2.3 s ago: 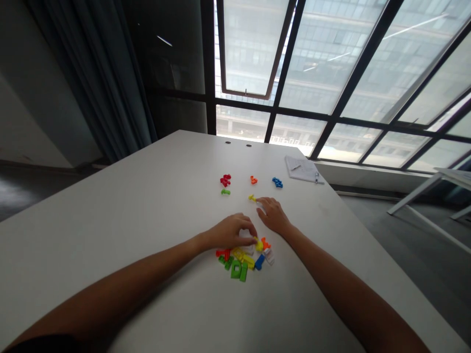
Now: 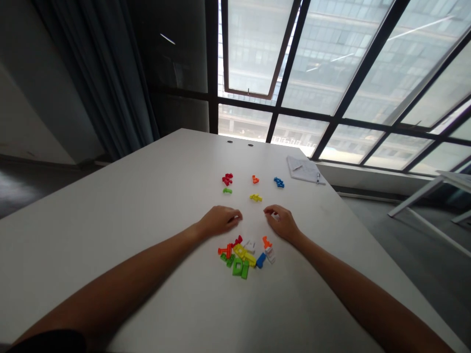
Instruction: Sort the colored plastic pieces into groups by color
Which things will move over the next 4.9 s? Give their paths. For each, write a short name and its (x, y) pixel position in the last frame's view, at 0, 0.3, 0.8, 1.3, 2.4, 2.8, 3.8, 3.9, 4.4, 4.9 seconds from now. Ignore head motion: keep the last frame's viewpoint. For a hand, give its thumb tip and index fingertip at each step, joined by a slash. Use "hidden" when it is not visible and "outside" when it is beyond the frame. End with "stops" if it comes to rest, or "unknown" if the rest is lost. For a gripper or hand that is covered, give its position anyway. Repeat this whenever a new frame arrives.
small orange plastic piece: (266, 242) (267, 243) (255, 217) (249, 220) (258, 178) stops
red plastic piece: (238, 241) (238, 241) (238, 241) (238, 241) (238, 241) (238, 241) (249, 213) (250, 211) (250, 218) (210, 186)
left hand: (238, 219)/(242, 220) (239, 220)/(243, 220) (245, 220)/(246, 215) (248, 225)/(247, 220) (246, 225)/(247, 219) (243, 222)/(248, 222) (247, 214)/(244, 213) (247, 215)/(244, 214) (245, 223)/(246, 217) (214, 188)/(208, 187)
right hand: (268, 215)/(264, 214) (268, 240)/(263, 242) (259, 219)/(258, 219) (256, 222)/(252, 222) (266, 183)/(261, 177) (268, 206)/(263, 204) (251, 218)/(253, 211) (255, 217)/(255, 211) (254, 220)/(251, 218) (254, 219)/(250, 219)

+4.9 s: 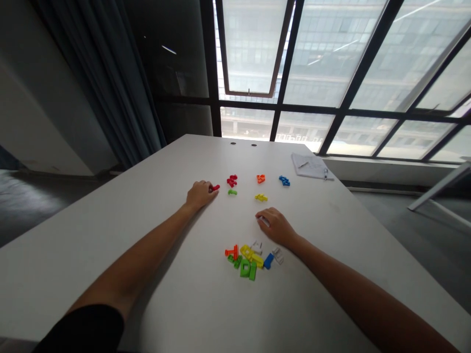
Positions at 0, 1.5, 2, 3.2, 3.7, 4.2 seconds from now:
red plastic piece: (215, 188) (226, 179) stops
white plastic piece: (258, 246) (258, 240) (257, 223) (291, 198) stops
white plastic piece: (255, 249) (252, 237) (249, 223) (250, 226) (251, 225) (252, 222)
left hand: (219, 190)/(214, 190) (252, 242)/(255, 234) (247, 224)/(256, 215) (250, 230)/(249, 225) (247, 228)/(248, 225) (250, 223)/(249, 220)
right hand: (260, 219)/(256, 219) (260, 240)/(255, 236) (262, 224)/(261, 222) (294, 200)/(292, 199) (262, 220)/(261, 216) (257, 224)/(257, 223)

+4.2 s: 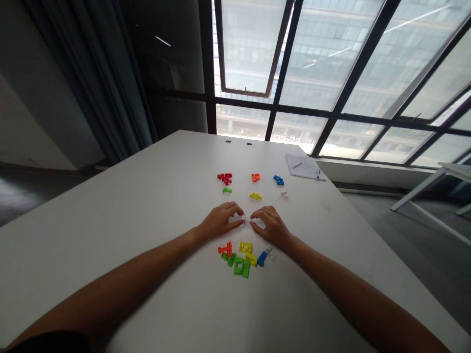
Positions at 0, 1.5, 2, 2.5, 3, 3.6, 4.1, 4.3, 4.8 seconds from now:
white plastic piece: (247, 220) (292, 196) (290, 198) (288, 197) (284, 196) stops
white plastic piece: (272, 254) (272, 254) (272, 254) (272, 254) (257, 226) (247, 216) (252, 212) (276, 202) (284, 199)
right hand: (252, 222)/(251, 221) (293, 198)/(292, 196) (288, 198)/(285, 191) (277, 209)/(276, 209) (257, 225)/(255, 224) (253, 220)/(251, 216) (260, 212)/(259, 211) (279, 203)/(279, 200) (283, 201)/(282, 199)

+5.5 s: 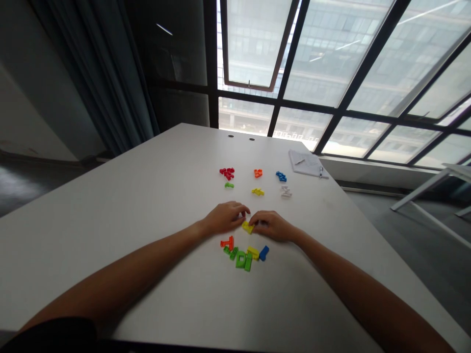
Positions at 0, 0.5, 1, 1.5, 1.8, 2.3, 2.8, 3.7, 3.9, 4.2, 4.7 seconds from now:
yellow plastic piece with hole: (248, 227) (250, 213) (258, 203) (257, 196) stops
yellow plastic piece: (253, 252) (253, 252) (253, 252) (253, 252) (253, 252) (252, 210) (251, 210) (266, 199) stops
blue plastic piece: (263, 253) (263, 253) (263, 253) (263, 253) (263, 253) (263, 253) (263, 253) (263, 253) (263, 253) (263, 253) (251, 208)
left hand: (244, 219)/(249, 215) (248, 220)/(248, 212) (245, 211)/(248, 199) (244, 212)/(248, 207) (244, 215)/(248, 214) (249, 221)/(249, 213) (250, 215)/(250, 208) (244, 212)/(249, 207) (245, 217)/(250, 216) (246, 218)/(251, 217) (247, 216)/(248, 209)
right hand: (252, 230)/(249, 227) (255, 215)/(252, 213) (261, 207)/(261, 202) (262, 207)/(260, 200) (256, 226)/(253, 225) (253, 214)/(253, 211) (255, 217)/(253, 207) (271, 203)/(270, 194) (272, 203)/(268, 195) (269, 246)/(260, 241) (255, 211)/(255, 207)

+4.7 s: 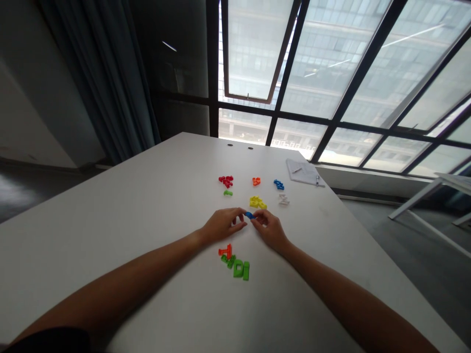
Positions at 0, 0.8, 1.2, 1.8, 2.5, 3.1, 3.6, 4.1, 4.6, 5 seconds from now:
blue plastic piece: (249, 216) (249, 218) (293, 187) (282, 186) stops
orange T-shaped plastic piece: (226, 252) (226, 252) (226, 252) (226, 252) (232, 242) (247, 218) (246, 214) (244, 220) (244, 220) (265, 180)
left hand: (245, 223)/(247, 216) (245, 219)/(246, 213) (244, 219)/(247, 212) (241, 220)/(246, 219) (237, 211)/(240, 208) (244, 221)/(243, 217) (243, 218)/(243, 214) (246, 228)/(241, 223) (239, 209)/(235, 218) (239, 206)/(236, 216)
right hand: (253, 218)/(253, 215) (254, 220)/(252, 218) (294, 188)/(296, 188) (290, 180)/(287, 178) (235, 246)/(230, 243) (251, 212)/(248, 214) (248, 219)/(249, 208) (251, 216)/(248, 213) (249, 224)/(247, 224) (268, 184)/(267, 183)

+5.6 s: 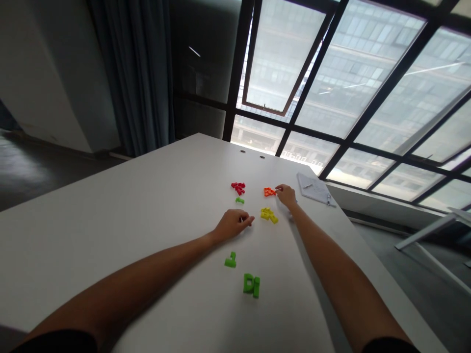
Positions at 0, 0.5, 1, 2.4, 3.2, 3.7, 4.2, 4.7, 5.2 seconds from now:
green T-shaped plastic piece: (231, 261) (233, 265) (265, 236) (265, 234) (238, 204) stops
green D-shaped plastic piece: (249, 283) (249, 283) (249, 283) (249, 283) (249, 283) (250, 275) (260, 243) (257, 236) (256, 236)
green i-shaped plastic piece: (256, 287) (256, 287) (256, 287) (256, 287) (256, 287) (257, 277) (265, 246) (267, 241) (267, 241)
left hand: (253, 217)/(249, 227) (251, 213)/(247, 223) (252, 226)/(254, 223) (257, 237)/(257, 226) (235, 209)/(233, 202) (245, 224)/(245, 223) (257, 253)/(260, 237) (256, 243)/(257, 231) (253, 242)/(256, 231)
right hand: (278, 191)/(275, 189) (243, 255)/(228, 257) (265, 238)/(263, 236) (267, 236)/(267, 233) (264, 242)/(260, 241) (252, 287)/(246, 268) (261, 249)/(263, 231) (262, 247)/(267, 231) (263, 249)/(269, 233)

